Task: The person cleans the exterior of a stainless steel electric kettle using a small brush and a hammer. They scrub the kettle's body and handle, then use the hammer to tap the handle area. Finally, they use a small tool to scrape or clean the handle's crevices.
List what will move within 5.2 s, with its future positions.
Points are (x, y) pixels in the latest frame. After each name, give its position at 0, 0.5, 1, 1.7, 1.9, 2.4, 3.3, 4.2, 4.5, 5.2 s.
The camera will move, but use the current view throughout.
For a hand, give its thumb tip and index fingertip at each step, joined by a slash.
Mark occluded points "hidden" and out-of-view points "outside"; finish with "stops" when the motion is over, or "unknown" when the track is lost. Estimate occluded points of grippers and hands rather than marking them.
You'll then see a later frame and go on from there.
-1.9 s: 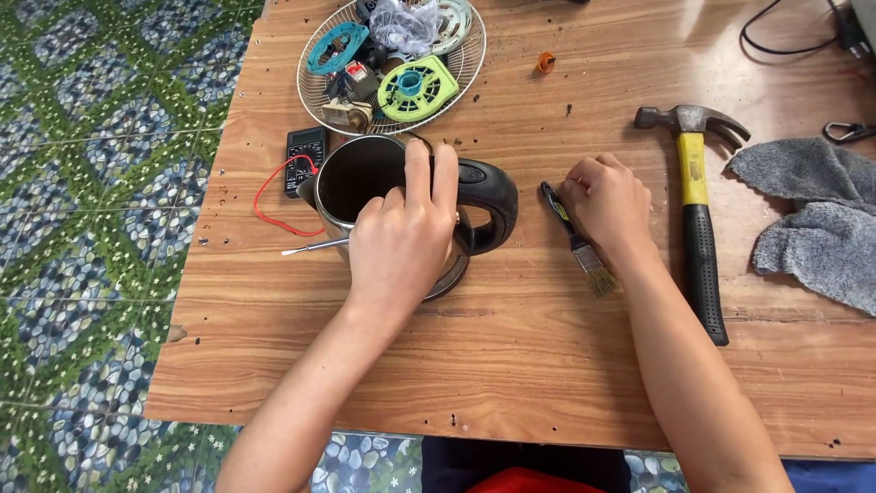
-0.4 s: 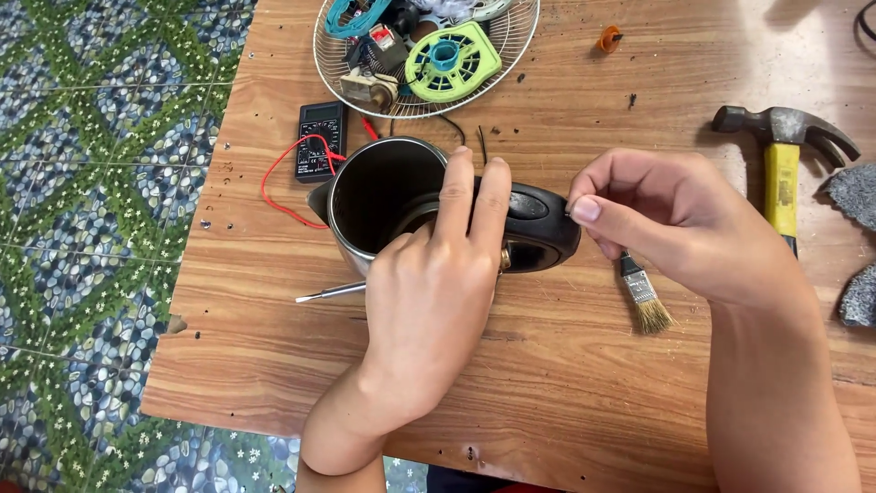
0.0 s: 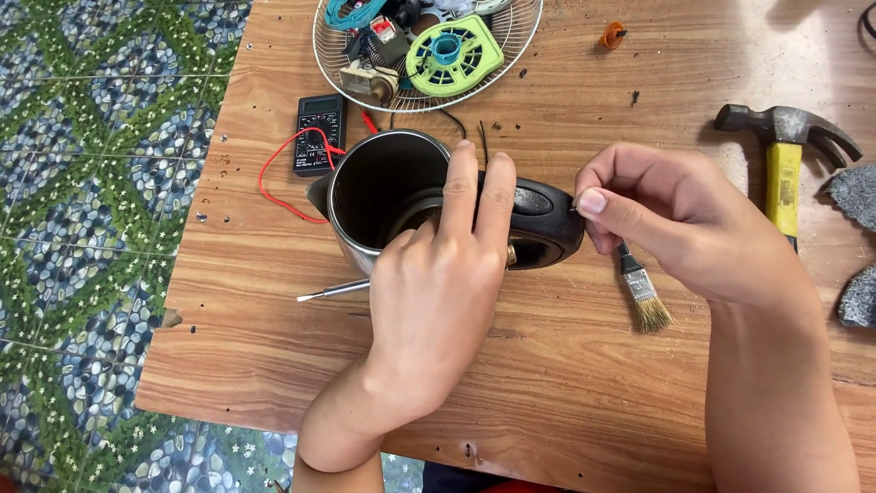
tiny metal screw: (572, 210) (569, 213) (569, 213) hidden hidden hidden hidden (579, 221) (577, 219) (619, 214)
left hand: (477, 216)/(499, 160) (471, 213)/(500, 162) (474, 217)/(501, 162) (478, 219)/(500, 163) (479, 215)/(499, 164) (480, 219)/(500, 162) (468, 227)/(502, 165) (469, 223)/(500, 164) (466, 226)/(499, 162) (459, 259)/(497, 168)
right hand: (583, 194)/(587, 223) (578, 206)/(580, 212) (584, 206)/(581, 209) (581, 205)/(584, 205) (581, 205)/(582, 205) (579, 203)/(584, 205) (597, 218)/(606, 227) (589, 216)/(591, 237) (587, 213)/(587, 235) (629, 209)/(627, 228)

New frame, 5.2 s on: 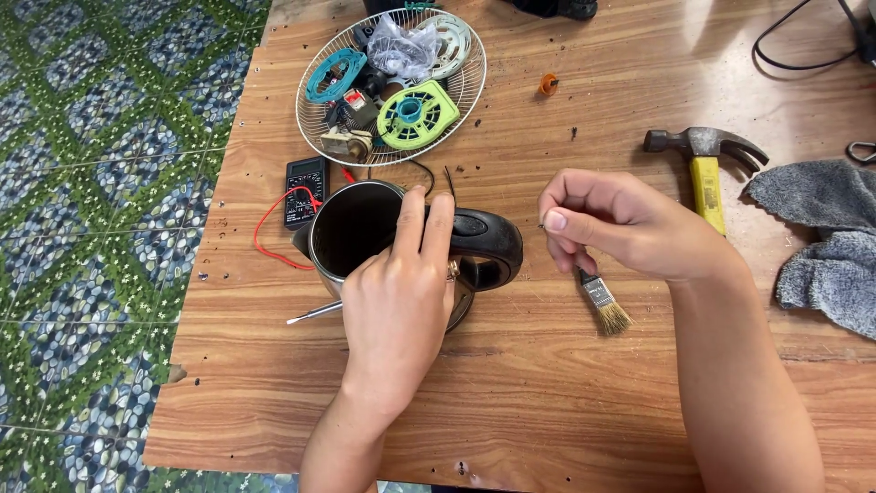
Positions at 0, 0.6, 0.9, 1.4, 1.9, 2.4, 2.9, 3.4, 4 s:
small paintbrush with black handle: (591, 283) (591, 283) (591, 283) (591, 283) (591, 283) (591, 283) (577, 271) (570, 242) (543, 227)
tiny metal screw: (541, 227) (519, 236) (519, 233) hidden hidden hidden hidden hidden hidden
right hand: (547, 222)/(550, 237) (525, 228)/(530, 242) (526, 226)/(530, 242) (533, 224)/(536, 238) (568, 210)/(579, 224) (558, 210)/(564, 221) (554, 234)/(583, 241) (538, 208)/(539, 185) (560, 166)/(552, 145)

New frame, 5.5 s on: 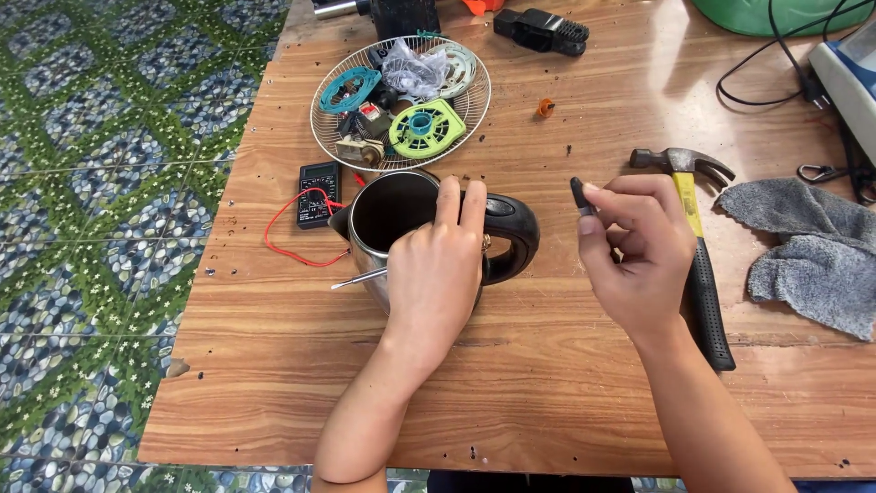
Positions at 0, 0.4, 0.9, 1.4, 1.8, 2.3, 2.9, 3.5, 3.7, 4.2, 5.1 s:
small paintbrush with black handle: (594, 219) (611, 208) (580, 257) (620, 199) (632, 255) (603, 268) (606, 260) (577, 302) stops
left hand: (473, 239)/(475, 179) (474, 241)/(473, 180) (480, 244)/(476, 178) (479, 243)/(476, 178) (475, 246)/(475, 181) (468, 250)/(467, 184) (481, 251)/(473, 181) (546, 257)/(474, 176) stops
right hand: (564, 228)/(557, 208) (586, 221)/(580, 200) (574, 229)/(568, 208) (582, 226)/(576, 225) (566, 241)/(562, 241) (592, 225)/(585, 221) (613, 215)/(598, 178) (569, 275)/(553, 253) (569, 275)/(552, 254) (568, 278)/(551, 257) (570, 272)/(552, 249)

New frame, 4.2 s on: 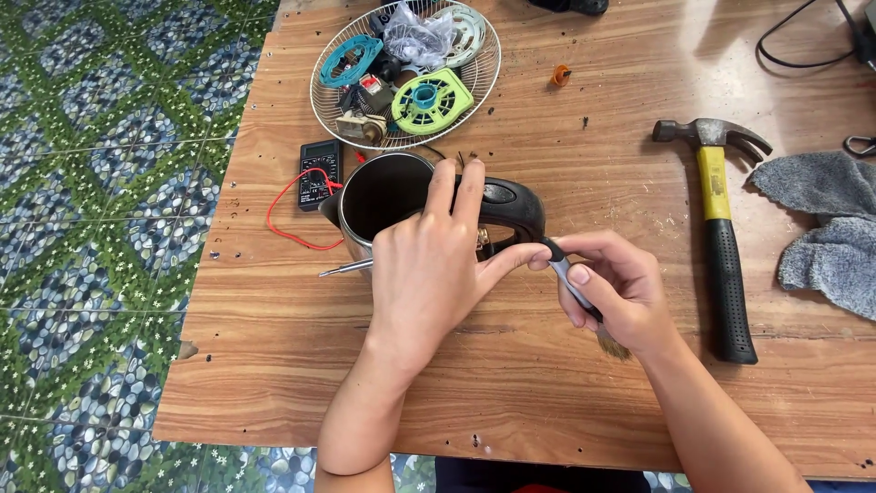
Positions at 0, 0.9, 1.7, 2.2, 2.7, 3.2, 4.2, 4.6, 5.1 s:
small paintbrush with black handle: (586, 300) (588, 299) (587, 298) (592, 292) (581, 294) (582, 295) (582, 295) (599, 278) (627, 231)
left hand: (551, 252)/(472, 163) (550, 247)/(471, 166) (549, 244)/(470, 168) (547, 243)/(470, 169) (551, 247)/(471, 170) (549, 246)/(471, 169) (551, 251)/(469, 171) (532, 243)/(469, 170) (514, 238)/(466, 174)
right hand: (575, 269)/(557, 246) (577, 264)/(558, 238) (573, 264)/(558, 237) (583, 257)/(571, 236) (573, 266)/(561, 244) (573, 268)/(560, 245) (576, 264)/(564, 240) (593, 238)/(582, 218) (615, 210)/(626, 169)

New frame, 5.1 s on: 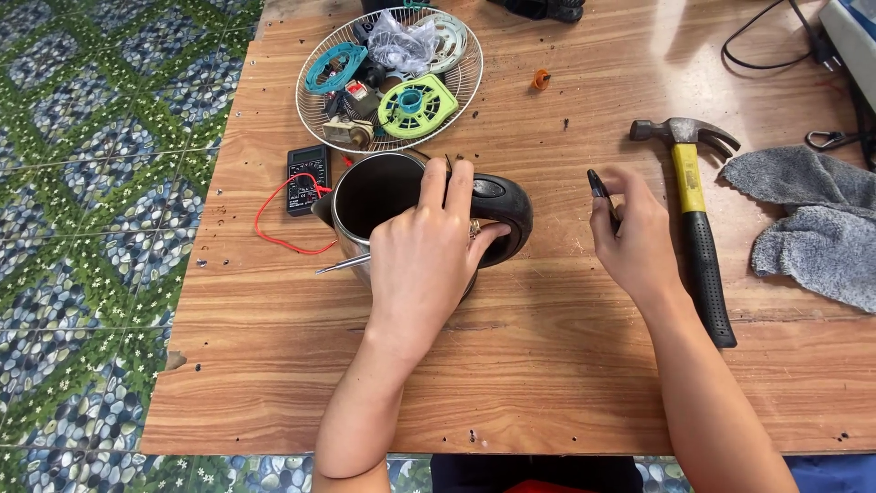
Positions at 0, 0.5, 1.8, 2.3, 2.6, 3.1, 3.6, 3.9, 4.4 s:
small paintbrush with black handle: (612, 223) (603, 251) (591, 176) (587, 93) (618, 170) (602, 224) stops
left hand: (505, 230)/(458, 169) (503, 230)/(459, 168) (503, 230)/(460, 166) (505, 231)/(460, 170) (505, 230)/(459, 169) (505, 228)/(461, 170) (446, 220)/(463, 158) stops
right hand: (600, 204)/(608, 163) (594, 199)/(601, 167) (584, 184)/(596, 186) (547, 43)/(554, 87) (587, 110)/(571, 146) (576, 168)/(576, 156) (546, 157)/(508, 192) (514, 162)/(493, 231) (523, 151)/(491, 230)

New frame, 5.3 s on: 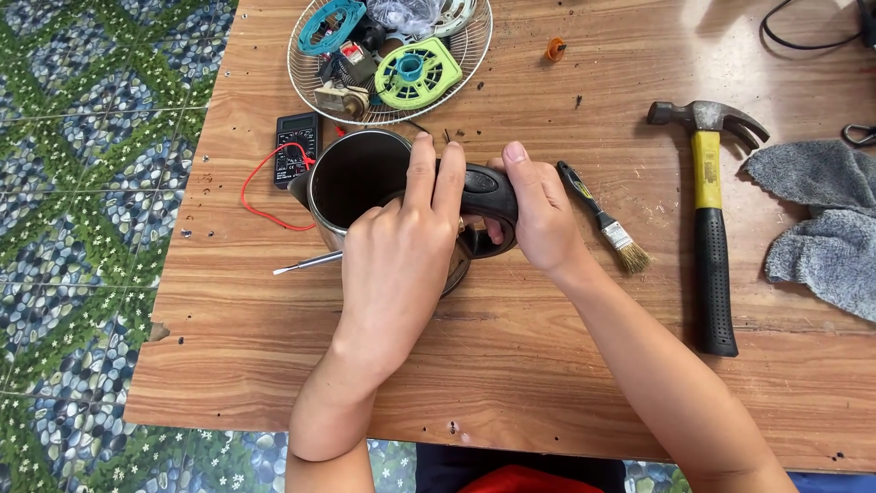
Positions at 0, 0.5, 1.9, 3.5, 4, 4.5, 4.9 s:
stainless steel kettle with black handle: (393, 201) (392, 200) (394, 202) (460, 227) (410, 214) (418, 207) (428, 219)
left hand: (433, 199)/(452, 148) (427, 197)/(451, 148) (431, 198)/(449, 149) (437, 236)/(437, 165) (444, 227)/(451, 158) (473, 218)/(469, 163) (474, 207)/(470, 180)
right hand: (508, 143)/(481, 217) (514, 143)/(486, 215) (530, 155)/(473, 219) (558, 230)/(509, 236) (503, 176)/(495, 256) (527, 149)/(493, 222) (506, 206)/(487, 224)

